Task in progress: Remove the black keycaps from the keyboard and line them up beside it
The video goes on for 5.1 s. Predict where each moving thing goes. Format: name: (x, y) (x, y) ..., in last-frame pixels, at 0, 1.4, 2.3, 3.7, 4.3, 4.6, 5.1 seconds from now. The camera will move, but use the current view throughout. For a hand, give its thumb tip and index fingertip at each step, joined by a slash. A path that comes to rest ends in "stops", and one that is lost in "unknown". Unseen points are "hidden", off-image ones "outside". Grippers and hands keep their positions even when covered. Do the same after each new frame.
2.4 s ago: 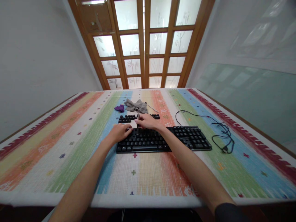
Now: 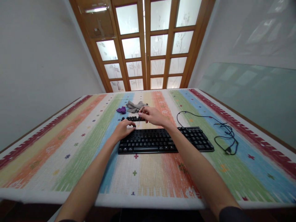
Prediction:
thin dark keycap puller: (142, 111) (142, 109) (141, 112) (143, 121) (152, 124) (150, 125) (144, 128)
left hand: (134, 128)/(135, 126) (134, 124)/(134, 124) (133, 124)/(133, 122) (129, 133)/(139, 130) (135, 136)/(141, 135) stops
right hand: (138, 114)/(140, 116) (139, 114)/(141, 116) (138, 117)/(139, 118) (139, 128)/(142, 131) (148, 128)/(149, 131) (145, 128)/(146, 130) (141, 132)/(141, 135)

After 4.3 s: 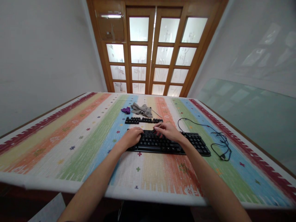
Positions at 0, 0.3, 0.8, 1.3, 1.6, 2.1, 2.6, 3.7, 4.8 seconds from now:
thin dark keycap puller: (158, 125) (156, 126) (150, 128) (151, 126) (152, 125) (155, 124) (158, 125) (160, 127) (160, 127)
left hand: (139, 135)/(144, 135) (139, 135)/(144, 136) (140, 136)/(144, 136) (140, 136)/(144, 136) (140, 136)/(144, 136) (141, 135)/(145, 136) (147, 134)/(148, 127) (149, 132)/(149, 129) (150, 136)/(148, 130)
right hand: (154, 128)/(153, 131) (151, 128)/(151, 131) (147, 132)/(146, 135) (148, 129)/(146, 132) (149, 127)/(149, 132) (152, 124)/(152, 128) (156, 126)/(153, 126) stops

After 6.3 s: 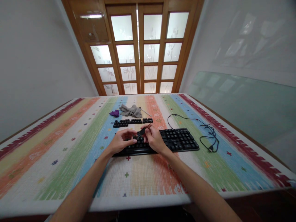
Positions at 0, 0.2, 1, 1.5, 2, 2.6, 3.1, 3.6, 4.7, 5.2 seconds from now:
thin dark keycap puller: (146, 127) (146, 128) (145, 129) (146, 127) (147, 126) (147, 126) (146, 127) (146, 127) (145, 129) (139, 128)
black keycap: (141, 133) (140, 133) (139, 135) (131, 130) (132, 126) (130, 125) stops
left hand: (137, 142)/(137, 134) (137, 141)/(137, 133) (138, 139)/(138, 135) (133, 132)/(134, 130) (132, 130)/(133, 130) (131, 128)/(132, 128) (130, 126)/(131, 126) (130, 126)/(131, 124) (136, 141)/(138, 139) (136, 141)/(138, 138)
right hand: (145, 128)/(141, 130) (145, 128)/(141, 129) (144, 129)/(141, 131) (146, 128)/(143, 128) (146, 127)/(144, 127) (145, 128)/(143, 128) (145, 129)/(142, 129) (144, 129)/(142, 129) (141, 131)/(140, 132) (137, 132)/(135, 134)

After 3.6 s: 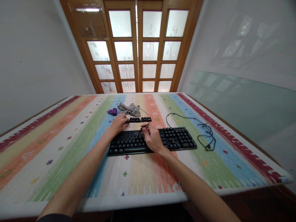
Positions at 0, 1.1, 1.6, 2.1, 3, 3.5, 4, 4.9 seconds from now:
thin dark keycap puller: (145, 126) (143, 127) (138, 127) (139, 124) (144, 123) (143, 125) (152, 118) (157, 116)
black keycap: hidden hidden (136, 134) (137, 132) (140, 130) (137, 133) (132, 126) (131, 124)
left hand: (128, 125)/(129, 122) (134, 139)/(136, 137) (135, 140)/(136, 137) (135, 140)/(136, 137) (136, 139)/(137, 133) (135, 139)/(136, 135) (132, 127)/(132, 124) (132, 126)/(132, 127)
right hand: (143, 128)/(141, 128) (139, 130)/(139, 131) (135, 131)/(134, 133) (135, 126)/(136, 129) (141, 125)/(140, 127) (141, 127)/(139, 129) (150, 120)/(146, 122) (154, 117)/(151, 120)

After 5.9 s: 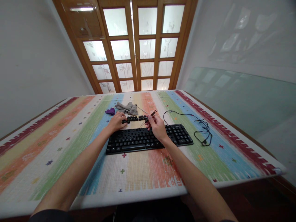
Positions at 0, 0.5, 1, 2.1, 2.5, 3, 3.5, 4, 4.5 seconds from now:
thin dark keycap puller: (152, 115) (152, 115) (152, 115) (145, 121) (142, 123) (136, 126) (140, 121) (143, 120) (144, 119)
black keycap: hidden hidden hidden hidden hidden hidden (139, 128) (140, 126) (132, 127)
left hand: (126, 123)/(127, 122) (126, 124)/(126, 124) (126, 123)/(126, 124) (133, 132)/(134, 132) (133, 137)/(136, 135) (134, 138)/(137, 136) (134, 138)/(137, 136) (136, 136)/(136, 132) (133, 128)/(133, 125)
right hand: (149, 115)/(147, 119) (148, 115)/(147, 119) (148, 116)/(146, 119) (143, 123)/(142, 125) (139, 127)/(139, 128) (134, 130)/(134, 132) (136, 122)/(139, 127) (140, 121)/(140, 125) (140, 121)/(141, 125)

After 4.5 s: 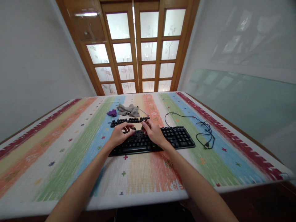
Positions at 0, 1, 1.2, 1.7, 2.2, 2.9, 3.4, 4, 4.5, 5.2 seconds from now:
black keycap: (134, 128) (133, 123) stops
left hand: (134, 130)/(134, 127) (133, 124)/(133, 125) (133, 124)/(132, 125) stops

